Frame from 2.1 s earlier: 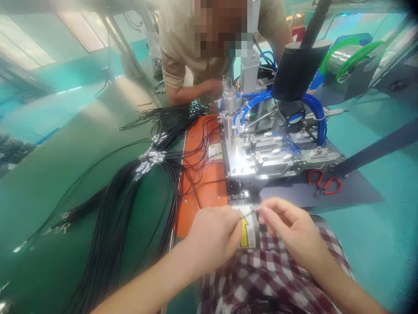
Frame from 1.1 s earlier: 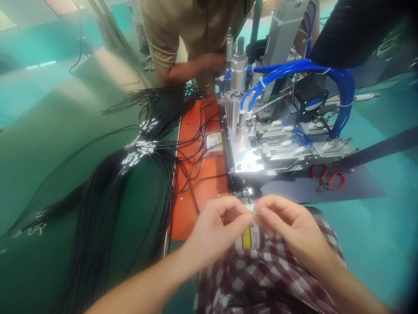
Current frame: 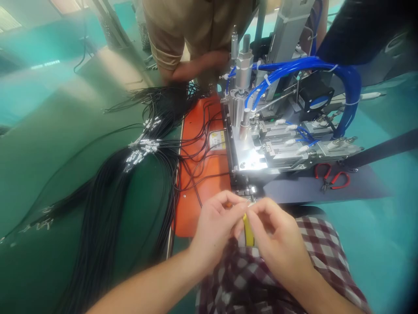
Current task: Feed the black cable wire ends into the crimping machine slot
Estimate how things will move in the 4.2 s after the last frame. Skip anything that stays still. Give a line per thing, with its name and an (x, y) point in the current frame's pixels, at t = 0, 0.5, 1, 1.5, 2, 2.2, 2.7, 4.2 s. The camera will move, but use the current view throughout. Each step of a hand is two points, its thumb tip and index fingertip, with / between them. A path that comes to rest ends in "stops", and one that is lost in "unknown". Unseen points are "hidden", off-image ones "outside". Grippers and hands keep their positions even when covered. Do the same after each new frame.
black cable with metal plug: (249, 205) (255, 206) (254, 208) (254, 209) (255, 210) (256, 212) (257, 212) (251, 205)
left hand: (250, 204)/(247, 211) (256, 209)/(252, 213) (256, 210)/(254, 212) (255, 210)/(251, 212) (257, 215)/(253, 216) (257, 217)/(251, 219) (257, 219)/(251, 221) (252, 207)/(248, 209)
right hand: (249, 211)/(253, 227) (259, 208)/(259, 215) (264, 210)/(262, 212) (265, 210)/(262, 211) (259, 210)/(262, 221) (262, 206)/(262, 217) (265, 204)/(263, 213) (252, 209)/(255, 216)

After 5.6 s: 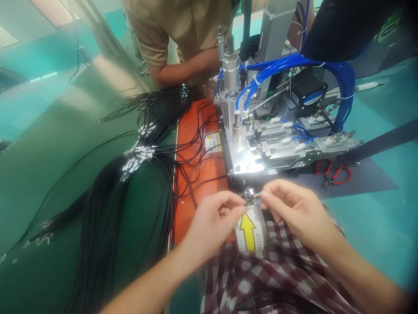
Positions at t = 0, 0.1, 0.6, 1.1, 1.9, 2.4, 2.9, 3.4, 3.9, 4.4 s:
black cable with metal plug: (249, 200) (248, 196) (246, 191) (248, 189) stops
left hand: (246, 207)/(245, 208) (242, 201)/(243, 204) (234, 195)/(246, 192) (239, 195)/(247, 191) (240, 195)/(246, 191) (240, 196)/(247, 190) (242, 196)/(247, 190) (240, 198)/(246, 191) (240, 195)/(248, 190) (237, 196)/(247, 191)
right hand: (260, 196)/(265, 205) (261, 191)/(266, 201) (254, 188)/(261, 200) (252, 187)/(258, 198) (252, 187)/(257, 197) (252, 188)/(257, 195) (252, 186)/(261, 199) (252, 186)/(259, 196) (253, 187)/(257, 197) (257, 188)/(258, 193)

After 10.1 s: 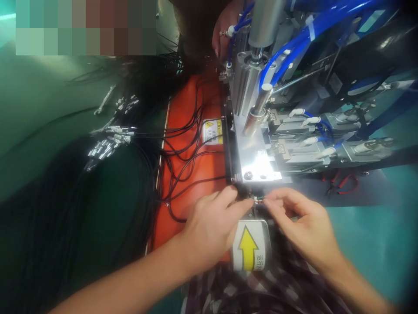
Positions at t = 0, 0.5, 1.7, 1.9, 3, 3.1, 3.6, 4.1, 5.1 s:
right hand: (268, 202)/(267, 204) (268, 203)/(268, 204) (265, 198)/(265, 208) (266, 197)/(264, 199) (264, 197)/(259, 199) (260, 199)/(255, 201) (258, 197)/(258, 203) (258, 197)/(258, 203) (261, 196)/(271, 212)

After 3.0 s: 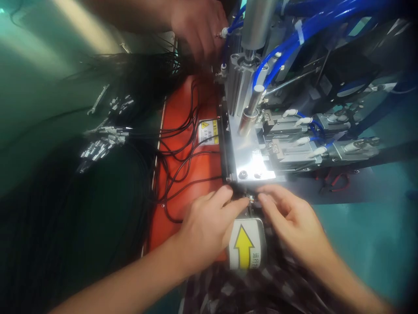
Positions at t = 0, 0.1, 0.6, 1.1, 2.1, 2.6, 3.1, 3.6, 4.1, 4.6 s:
right hand: (259, 197)/(255, 198) (256, 198)/(251, 201) (253, 197)/(253, 203) (253, 197)/(254, 203) (256, 196)/(266, 211) (259, 193)/(259, 206) (258, 195)/(260, 211) (259, 193)/(265, 211) stops

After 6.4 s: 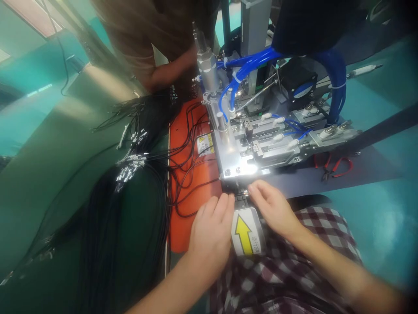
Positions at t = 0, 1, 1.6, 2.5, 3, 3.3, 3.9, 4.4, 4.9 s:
black cable with metal plug: (238, 195) (244, 192) (244, 192) (241, 194) (235, 197) (235, 197) (228, 197) (215, 187) (214, 194)
left hand: (219, 217)/(234, 197) (230, 210)/(241, 195) (230, 210)/(242, 194) (223, 210)/(232, 196) (199, 224)/(209, 205) (199, 223)/(210, 203) (200, 222)/(210, 201) (200, 212)/(209, 191) (198, 221)/(208, 190)
right hand: (249, 186)/(256, 201) (249, 188)/(253, 199) (249, 189)/(251, 195) (248, 187)/(253, 198) (246, 189)/(253, 200) (246, 189)/(252, 200) (290, 248)/(295, 264) unknown

